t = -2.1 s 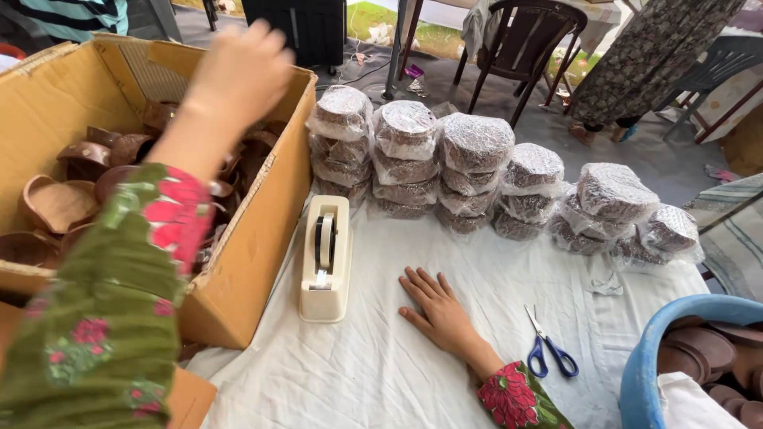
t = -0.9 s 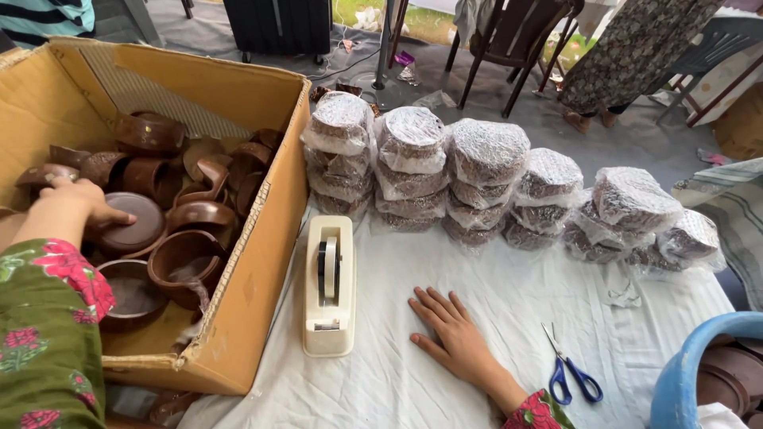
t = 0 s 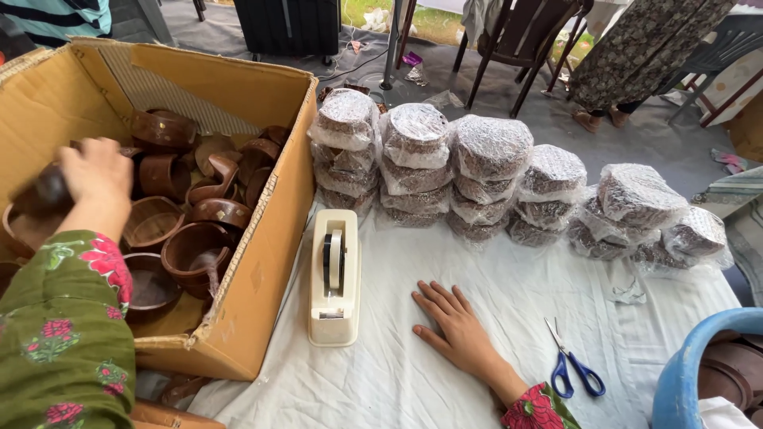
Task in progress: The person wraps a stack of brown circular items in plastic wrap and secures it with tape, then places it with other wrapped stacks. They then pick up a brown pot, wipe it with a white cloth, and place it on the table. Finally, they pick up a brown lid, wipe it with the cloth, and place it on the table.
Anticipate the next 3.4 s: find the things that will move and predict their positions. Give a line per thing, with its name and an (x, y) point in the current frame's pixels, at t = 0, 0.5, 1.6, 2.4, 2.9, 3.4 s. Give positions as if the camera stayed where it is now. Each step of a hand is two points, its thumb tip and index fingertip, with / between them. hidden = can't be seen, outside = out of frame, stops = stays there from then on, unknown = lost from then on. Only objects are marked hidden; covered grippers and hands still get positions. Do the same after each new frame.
dark brown wooden pot: (50, 193) (80, 250) (80, 250) (80, 250) hidden hidden
glossy brown wooden pot: (221, 216) (221, 216) (221, 216) (234, 215) (221, 175) (241, 181)
left hand: (118, 180)/(115, 162) (186, 244)/(176, 252) (239, 230)/(206, 220) (233, 237)/(226, 200) (205, 168)/(203, 172) (203, 215)/(188, 182)

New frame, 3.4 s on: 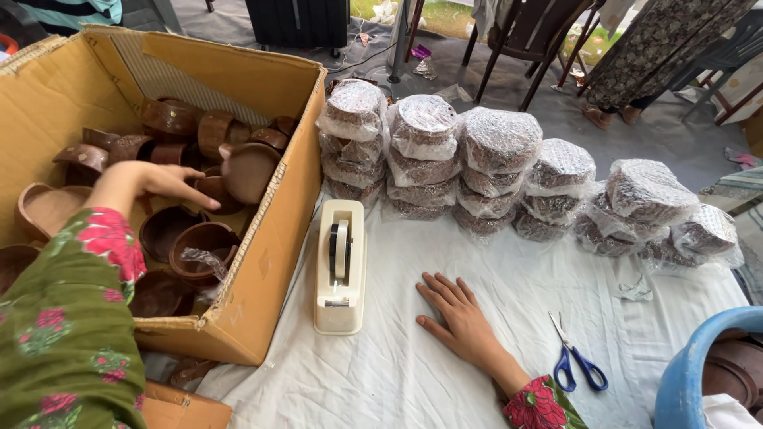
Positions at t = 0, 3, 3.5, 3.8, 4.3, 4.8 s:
white cloth: (730, 414) (730, 414) (730, 414) (730, 414) (730, 414) (716, 372)
left hand: (212, 204)/(198, 171) (434, 277)/(447, 274) (438, 292)/(451, 282) (444, 299)/(451, 288) (451, 310)/(454, 303) (446, 309)/(443, 303)

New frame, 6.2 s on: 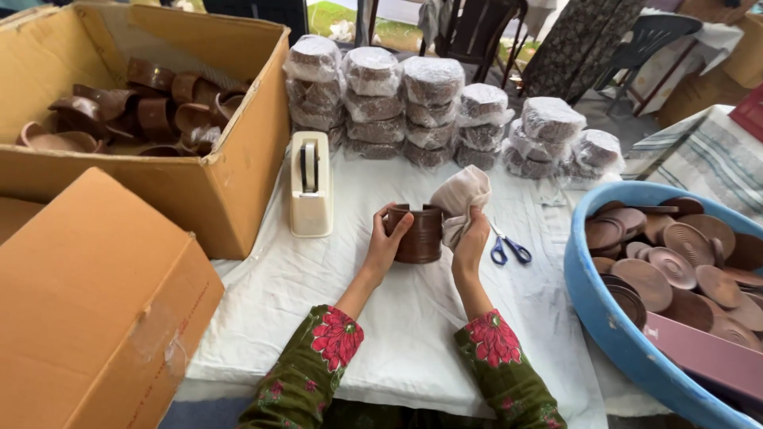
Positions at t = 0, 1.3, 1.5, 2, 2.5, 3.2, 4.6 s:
brown wooden pot with side slot: (415, 234) (417, 247) (428, 253) (412, 251) (426, 255) (413, 252) (421, 265)
white cloth: (460, 198) (415, 231) (442, 225) (408, 239) (435, 233) (413, 242) (433, 225)
left hand: (408, 218)/(396, 205) (393, 215)/(409, 228) (424, 231)/(409, 257) (391, 213)/(414, 221) (405, 222)/(412, 248) (394, 213)/(415, 226) (403, 222)/(416, 236)
right hand: (479, 206)/(458, 210) (405, 234)/(408, 211) (450, 218)/(438, 213) (407, 239)/(408, 222) (440, 221)/(437, 215) (417, 238)/(414, 223) (447, 221)/(424, 220)

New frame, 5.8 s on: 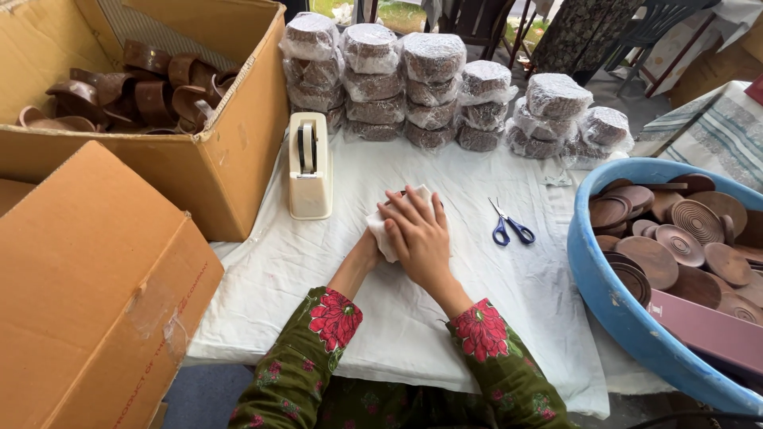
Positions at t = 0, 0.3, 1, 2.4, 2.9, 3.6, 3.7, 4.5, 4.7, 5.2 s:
brown wooden pot with side slot: (403, 229) (405, 220) (425, 223) (393, 210) (416, 215) (413, 222) (410, 221) (407, 224) (408, 227) (407, 236)
white cloth: (393, 224) (424, 208) (455, 199) (412, 216) (447, 207) (433, 205) (427, 208) (439, 201) (440, 204) (428, 208)
left hand: (389, 203)/(412, 201) (393, 193)/(407, 195) (425, 220)/(415, 189) (372, 185)/(401, 187) (388, 188)/(418, 192) (415, 209)/(402, 200) (412, 207)/(400, 196) (374, 191)/(408, 196) (376, 192)/(392, 190) (386, 192)/(413, 200)
right hand: (387, 225)/(380, 205) (431, 198)/(429, 177) (454, 188)/(450, 194) (418, 205)/(421, 171) (451, 192)/(428, 178) (443, 198)/(443, 178) (434, 202)/(441, 177) (446, 193)/(431, 178) (450, 195)/(428, 183) (440, 198)/(424, 186)

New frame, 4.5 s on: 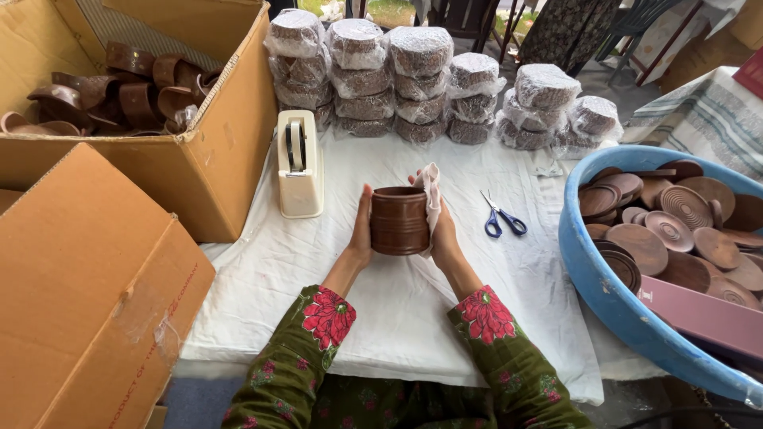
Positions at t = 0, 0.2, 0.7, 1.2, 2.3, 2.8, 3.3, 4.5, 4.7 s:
white cloth: (430, 197) (431, 199) (420, 203) (426, 200) (395, 220) (409, 201) (392, 215) (419, 197) (426, 198)
left hand: (365, 188)/(400, 192) (367, 189)/(384, 187) (377, 189)/(405, 196) (389, 192)/(393, 190) (376, 188)/(394, 197) (383, 189)/(402, 193) (368, 188)/(389, 190) (370, 190)/(390, 196) (376, 192)/(393, 200)
right hand: (437, 188)/(422, 173) (441, 190)/(419, 179) (431, 193)/(415, 182) (430, 191)/(405, 191) (383, 229)/(382, 197) (407, 196)/(411, 176) (390, 217)/(414, 175) (423, 195)/(439, 166) (430, 195)/(410, 186)

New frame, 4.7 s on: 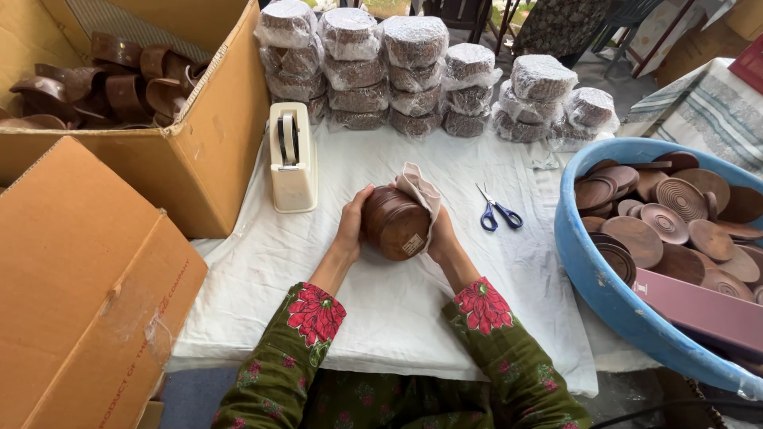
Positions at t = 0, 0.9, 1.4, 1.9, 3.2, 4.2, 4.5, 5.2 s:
brown wooden pot with side slot: (396, 223) (416, 210) (415, 221) (411, 214) (414, 206) (410, 214) stops
white cloth: (420, 192) (454, 179) (469, 189) (420, 194) (393, 208) (388, 179) stops
left hand: (369, 186)/(387, 194) (413, 216)/(407, 184) (402, 263)/(399, 187) (421, 247)/(398, 181) (400, 215)/(395, 186) (384, 187)/(376, 183) (386, 190)/(378, 187) (387, 193)/(378, 191)
right hand: (424, 189)/(403, 179) (456, 172)/(450, 175) (480, 174)/(462, 174) (427, 183)/(424, 174) (400, 205)/(388, 187) (620, 139)/(636, 121) (590, 181)/(597, 169) (705, 198)/(689, 176)

